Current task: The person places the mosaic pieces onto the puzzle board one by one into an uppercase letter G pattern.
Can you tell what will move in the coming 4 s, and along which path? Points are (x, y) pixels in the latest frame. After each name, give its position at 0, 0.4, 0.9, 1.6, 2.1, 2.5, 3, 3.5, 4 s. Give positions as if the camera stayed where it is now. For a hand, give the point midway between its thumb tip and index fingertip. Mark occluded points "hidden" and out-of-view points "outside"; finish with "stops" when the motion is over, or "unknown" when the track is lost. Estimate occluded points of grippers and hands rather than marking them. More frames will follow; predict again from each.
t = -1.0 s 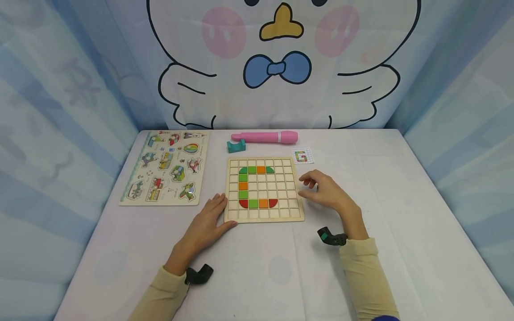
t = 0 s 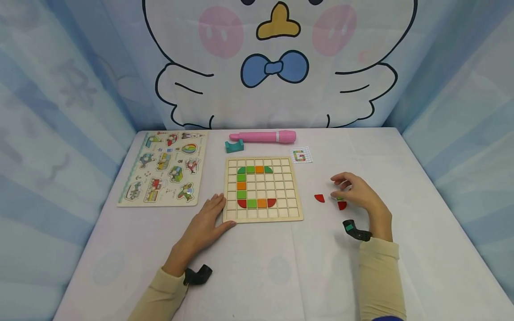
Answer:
green square mosaic tile: (340, 197) (340, 197) (338, 192) (326, 184) (313, 180) (302, 180) (288, 185) (275, 190) (271, 194)
right hand: (331, 187) (338, 191) (339, 192) (327, 184) (314, 180) (304, 179) (290, 183) (278, 189) (273, 192)

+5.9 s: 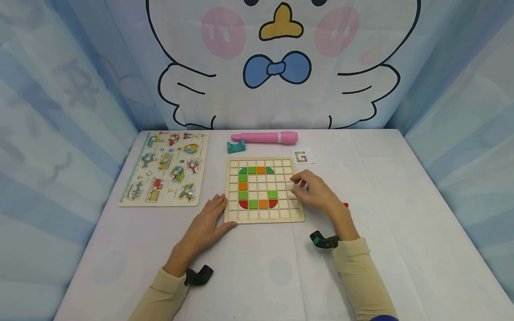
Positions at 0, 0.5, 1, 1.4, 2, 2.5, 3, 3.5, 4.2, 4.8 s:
red quarter-circle mosaic tile: (321, 199) (321, 199) (321, 199) (321, 199) (319, 195) (317, 192) (312, 187) (306, 188) (291, 183) (279, 180)
right hand: (293, 185) (307, 183) (314, 189) (320, 195) (321, 196) (318, 193) (310, 188) (305, 188) (290, 185) (278, 181)

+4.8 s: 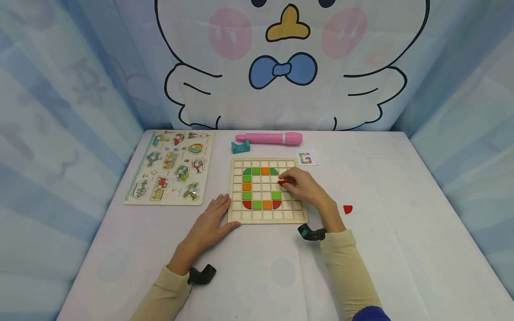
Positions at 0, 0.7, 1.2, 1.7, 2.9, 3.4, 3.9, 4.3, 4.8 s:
right hand: (282, 182) (276, 185) (276, 185) (275, 185) (283, 185) (295, 188) (311, 195) (324, 201) (336, 206)

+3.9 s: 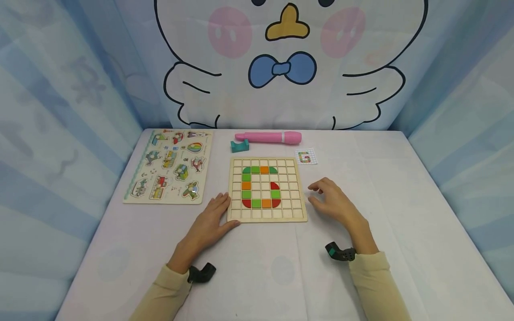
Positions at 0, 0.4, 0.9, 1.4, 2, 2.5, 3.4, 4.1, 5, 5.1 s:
red quarter-circle mosaic tile: hidden hidden hidden (352, 210) (349, 207) (349, 205) (331, 192) (306, 183) (275, 181) (272, 183)
right hand: (310, 194) (323, 200) (335, 205) (346, 206) (345, 206) (345, 207) (329, 191) (305, 183) (275, 182) (273, 182)

